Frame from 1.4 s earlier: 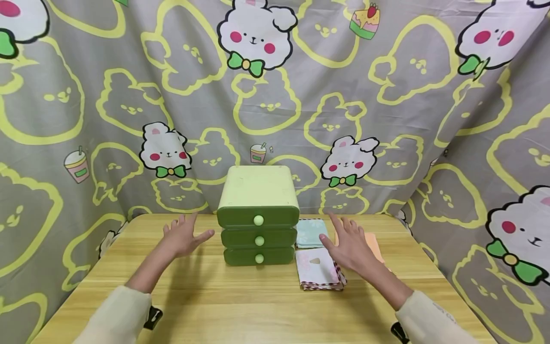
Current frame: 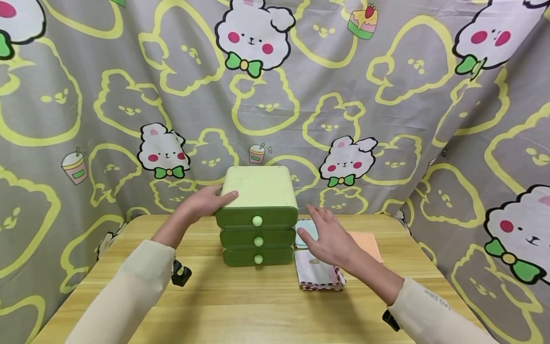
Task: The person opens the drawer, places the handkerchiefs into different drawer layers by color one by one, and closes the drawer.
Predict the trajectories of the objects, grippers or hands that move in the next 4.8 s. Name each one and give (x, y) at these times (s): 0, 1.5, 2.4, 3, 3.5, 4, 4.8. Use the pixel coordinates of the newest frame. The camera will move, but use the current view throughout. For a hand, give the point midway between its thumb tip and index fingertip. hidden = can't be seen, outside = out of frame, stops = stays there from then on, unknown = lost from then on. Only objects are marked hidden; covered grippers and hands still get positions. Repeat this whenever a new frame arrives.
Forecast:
green drawer with round knob: (257, 218) (257, 218) (256, 217) (256, 218) (256, 220) (255, 230) (256, 244)
right hand: (305, 218) (256, 229) (256, 220) (254, 220) (254, 224) (254, 236) (253, 256)

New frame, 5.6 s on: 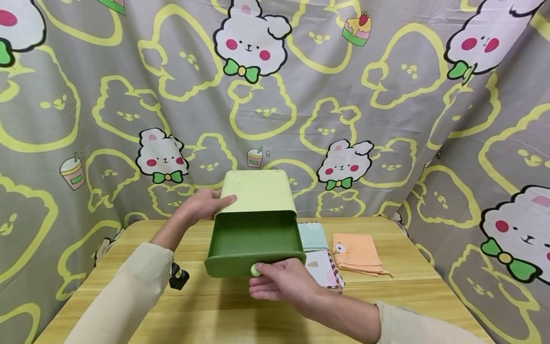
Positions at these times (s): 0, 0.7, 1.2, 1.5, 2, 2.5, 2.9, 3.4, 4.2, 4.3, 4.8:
right hand: (252, 274) (253, 280) (253, 282) (255, 283) (262, 287) (281, 253) (310, 213) (339, 202) (367, 224) (369, 227) (376, 236)

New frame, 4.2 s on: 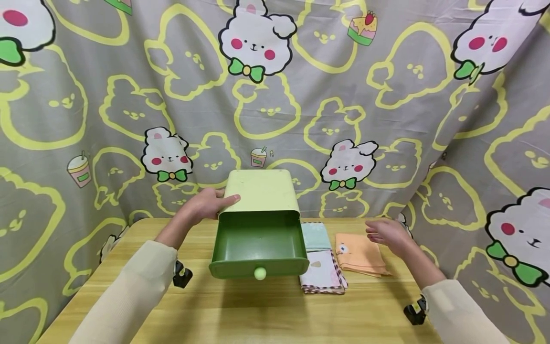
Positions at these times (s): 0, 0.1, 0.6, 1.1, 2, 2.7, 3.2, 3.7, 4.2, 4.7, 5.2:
orange folded handkerchief: (360, 253) (360, 253) (360, 253) (360, 253) (357, 253) (356, 253) (356, 252) (356, 252) (355, 252) (354, 248) (358, 240)
right hand: (370, 225) (373, 227) (380, 237) (382, 243) (380, 248) (380, 248) (378, 246) (376, 248) (371, 250) (371, 243) (370, 228)

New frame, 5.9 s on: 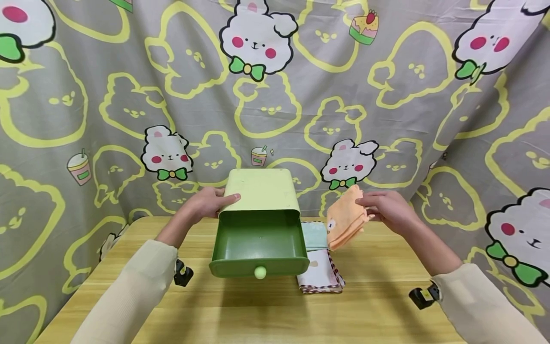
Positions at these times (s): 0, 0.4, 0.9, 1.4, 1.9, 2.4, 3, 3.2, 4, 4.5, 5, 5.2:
orange folded handkerchief: (346, 219) (332, 206) (305, 203) (281, 212) (261, 223) (265, 237) (267, 242) (267, 241) (262, 235) stops
right hand: (357, 201) (344, 188) (318, 181) (291, 188) (273, 201) (280, 218) (284, 230) (284, 234) (281, 231) (278, 229) (280, 226) (281, 226)

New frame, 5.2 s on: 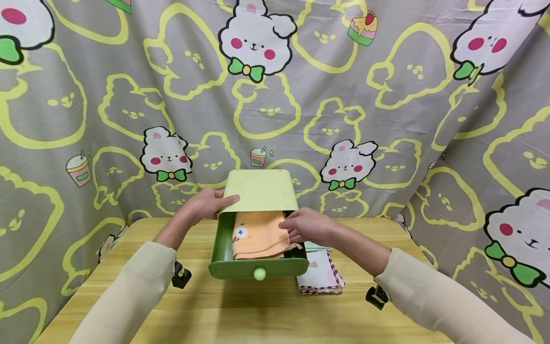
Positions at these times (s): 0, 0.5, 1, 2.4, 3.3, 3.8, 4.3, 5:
green drawer with round knob: (259, 265) (259, 265) (259, 265) (258, 265) (256, 247) (257, 229) (258, 220) (259, 219)
right hand: (281, 226) (287, 223) (280, 222) (258, 287) (255, 260) (255, 238) (256, 226) (256, 224)

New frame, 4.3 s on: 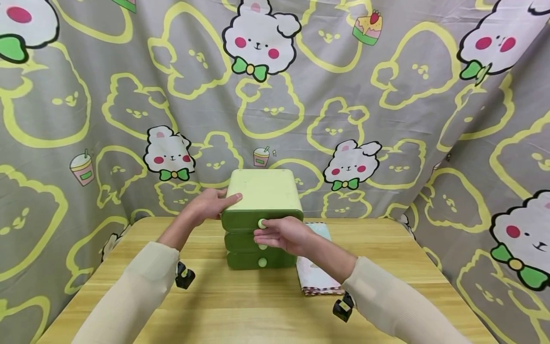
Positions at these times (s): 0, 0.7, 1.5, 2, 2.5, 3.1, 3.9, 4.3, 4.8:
green drawer with round knob: (250, 242) (250, 242) (250, 242) (261, 241) (261, 242) (262, 248) (263, 264) (263, 270) (264, 274)
right hand: (259, 226) (259, 224) (264, 250) (258, 249) (259, 249) (258, 255) (259, 284) (258, 293) (258, 301)

